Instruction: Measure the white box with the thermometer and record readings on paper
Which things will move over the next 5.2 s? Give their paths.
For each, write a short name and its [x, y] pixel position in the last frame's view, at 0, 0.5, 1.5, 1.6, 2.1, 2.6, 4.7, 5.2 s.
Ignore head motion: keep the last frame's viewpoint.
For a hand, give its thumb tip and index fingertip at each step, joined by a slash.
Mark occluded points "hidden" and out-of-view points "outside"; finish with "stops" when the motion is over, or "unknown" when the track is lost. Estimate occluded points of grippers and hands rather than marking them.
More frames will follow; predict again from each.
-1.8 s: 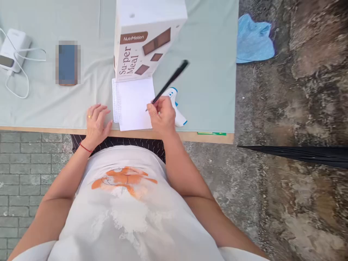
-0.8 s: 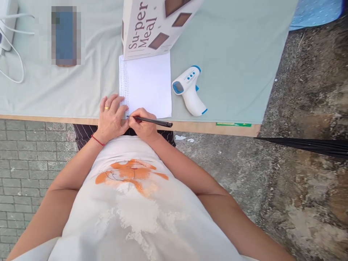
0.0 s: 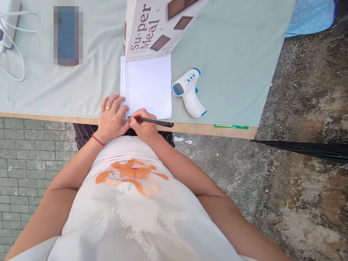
black pen: [152, 121] [152, 121] [153, 121] [154, 122] [159, 121] [139, 76] stops
white and blue infrared thermometer: [189, 92] [189, 92] [189, 92] [189, 92] [189, 92] [189, 92] [204, 69] [184, 82]
left hand: [131, 118]/[128, 112] [129, 119]/[128, 112] [130, 119]/[128, 112] [130, 120]/[128, 112] [128, 120]/[128, 112] [115, 104]/[117, 89] unknown
right hand: [131, 118]/[132, 120] [132, 118]/[132, 120] [133, 118]/[134, 120] [134, 118]/[135, 120] [139, 111]/[138, 112] [155, 85]/[160, 66] [186, 78]/[173, 85] [171, 90]/[178, 77]

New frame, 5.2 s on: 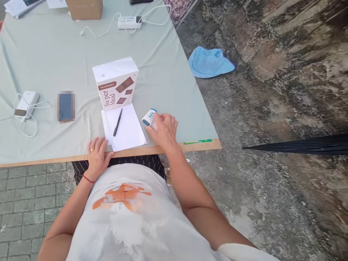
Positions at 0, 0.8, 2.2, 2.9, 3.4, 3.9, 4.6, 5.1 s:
black pen: [118, 123] [147, 140] [138, 150] stops
white and blue infrared thermometer: [151, 120] [156, 127] stops
left hand: [112, 150]/[109, 141] [116, 141]/[118, 132] [121, 152]/[119, 142] stops
right hand: [146, 126]/[148, 117] [138, 134]/[136, 131] [124, 149]/[124, 149] [123, 151]/[123, 152] stops

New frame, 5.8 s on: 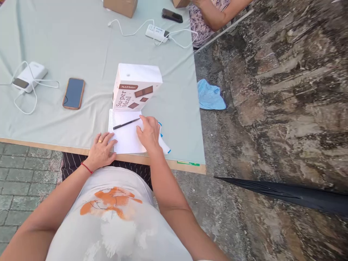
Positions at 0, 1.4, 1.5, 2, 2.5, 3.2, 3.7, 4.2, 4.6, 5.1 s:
black pen: [127, 123] [122, 123] [122, 123] [122, 123] [122, 123] [124, 123] [153, 149] [137, 157] stops
white and blue infrared thermometer: [162, 141] [137, 109] [137, 109] [138, 108] [157, 120] [161, 139] stops
white Super Meal box: [135, 88] [132, 80] [132, 81] [132, 77] [132, 76] [138, 89] stops
left hand: [113, 152]/[116, 143] [116, 95]/[114, 96] [115, 95]/[114, 96] [115, 93]/[113, 94] [115, 92]/[113, 93] [111, 121]/[112, 109] [112, 149]/[113, 140] [115, 153]/[116, 146] stops
right hand: [139, 127]/[139, 117] [132, 110]/[132, 111] [132, 110]/[133, 109] [133, 108]/[133, 113] [149, 125]/[146, 122] [134, 125]/[130, 122] [135, 144]/[136, 144] [121, 153]/[121, 155] stops

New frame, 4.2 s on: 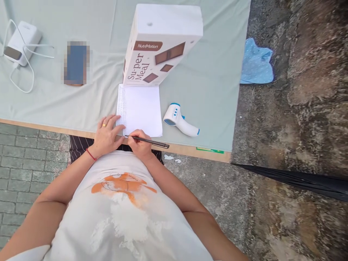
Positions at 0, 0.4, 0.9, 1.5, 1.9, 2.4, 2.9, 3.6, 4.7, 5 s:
black pen: [147, 141] [144, 141] [146, 141] [146, 141] [147, 142] [146, 141] [149, 124] [127, 105] stops
white and blue infrared thermometer: [179, 120] [179, 120] [179, 120] [179, 120] [179, 120] [179, 120] [179, 120] [171, 116] [153, 80] [151, 80]
white Super Meal box: [158, 49] [158, 49] [158, 49] [158, 49] [158, 49] [158, 49] [158, 49] hidden [151, 33] [151, 33]
right hand: [129, 137]/[129, 139] [128, 137]/[128, 139] [129, 137]/[129, 139] [129, 137]/[129, 139] [131, 137]/[130, 138] [131, 137]/[131, 138] [146, 115]/[140, 112] [166, 123]/[173, 111] [148, 80]/[150, 77] [144, 79]/[145, 84]

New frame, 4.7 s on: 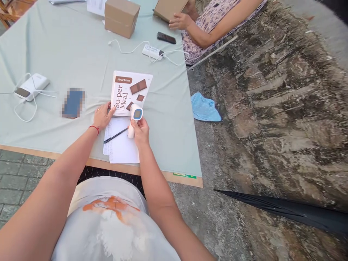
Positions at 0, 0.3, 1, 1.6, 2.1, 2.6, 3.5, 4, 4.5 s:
black pen: [116, 136] [116, 136] [116, 136] [115, 137] [146, 158] [134, 171] stops
white and blue infrared thermometer: [135, 119] [133, 119] [141, 139] [153, 146] stops
white Super Meal box: [130, 94] [130, 94] [132, 97] [134, 102] stops
left hand: [115, 107]/[114, 105] [115, 108]/[113, 105] [115, 112]/[114, 105] [106, 131]/[110, 123] [111, 156]/[113, 150] [110, 163]/[115, 155] stops
right hand: [131, 119]/[134, 116] [128, 119]/[129, 121] [137, 143]/[141, 136] [126, 135]/[121, 134] [129, 153]/[129, 154] [118, 164]/[118, 166] stops

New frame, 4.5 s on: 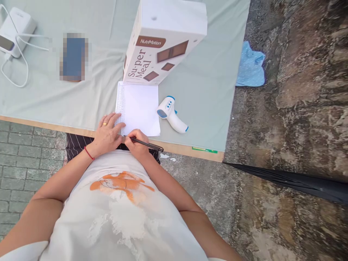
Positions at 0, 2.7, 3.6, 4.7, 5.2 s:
black pen: [144, 143] [125, 90] [130, 100] [135, 136] [151, 143]
white and blue infrared thermometer: [172, 115] [156, 74] [167, 109] stops
white Super Meal box: [159, 44] [157, 25] [161, 43] stops
left hand: [119, 135]/[124, 127] [131, 56]/[131, 51] [117, 109]/[114, 112] [131, 154]/[122, 159] [120, 132]/[124, 130]
right hand: [127, 137]/[129, 139] [147, 73]/[146, 86] [141, 110]/[140, 101] [133, 131]/[128, 126] [131, 136]/[131, 136]

